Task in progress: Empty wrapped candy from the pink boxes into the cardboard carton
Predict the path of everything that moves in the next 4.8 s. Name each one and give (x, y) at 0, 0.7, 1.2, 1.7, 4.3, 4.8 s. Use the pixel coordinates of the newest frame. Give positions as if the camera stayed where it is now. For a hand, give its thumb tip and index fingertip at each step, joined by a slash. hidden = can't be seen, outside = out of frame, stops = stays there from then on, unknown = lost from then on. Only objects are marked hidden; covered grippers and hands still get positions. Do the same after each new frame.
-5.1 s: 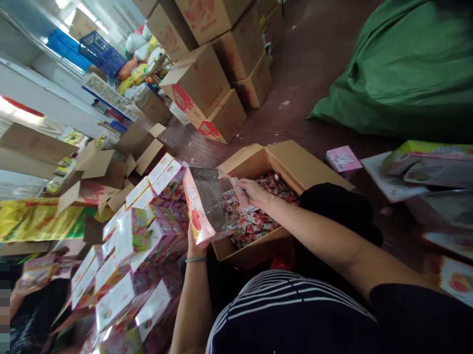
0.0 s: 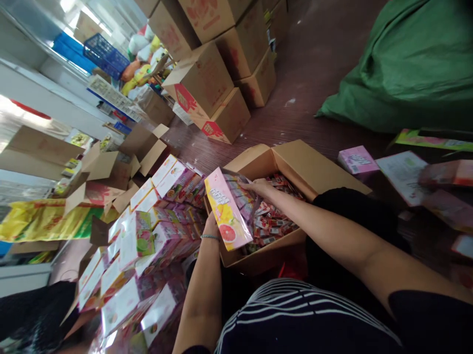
pink and yellow grapefruit candy box: (231, 207) (219, 197) (220, 200) (222, 204) hidden hidden

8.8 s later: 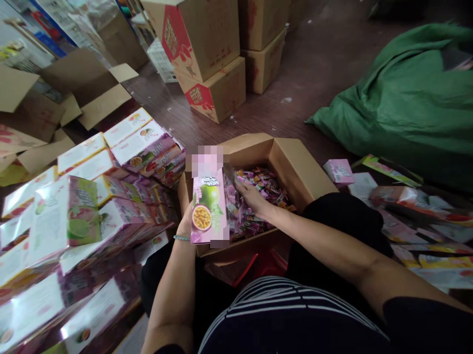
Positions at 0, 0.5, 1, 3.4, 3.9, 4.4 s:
purple-pink passion fruit candy box: (212, 199) (219, 201) (230, 213) hidden hidden hidden
green and pink guava candy box: hidden hidden hidden hidden (169, 331) (117, 322)
right hand: (231, 182)/(227, 188) (232, 191)/(241, 193) (229, 270)/(233, 264) unknown

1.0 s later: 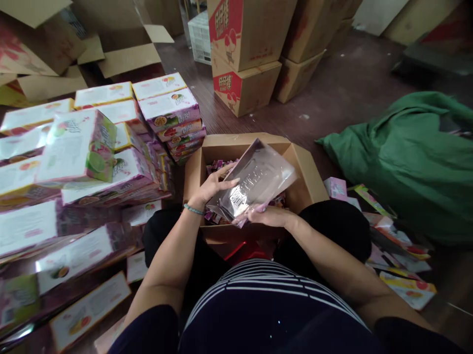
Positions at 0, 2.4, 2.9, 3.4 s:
green and pink guava candy box: hidden hidden (147, 284) (141, 237)

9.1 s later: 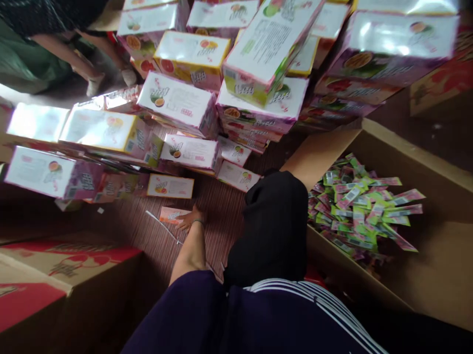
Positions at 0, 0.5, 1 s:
orange-pink candy box: (175, 215) (188, 210) (219, 197)

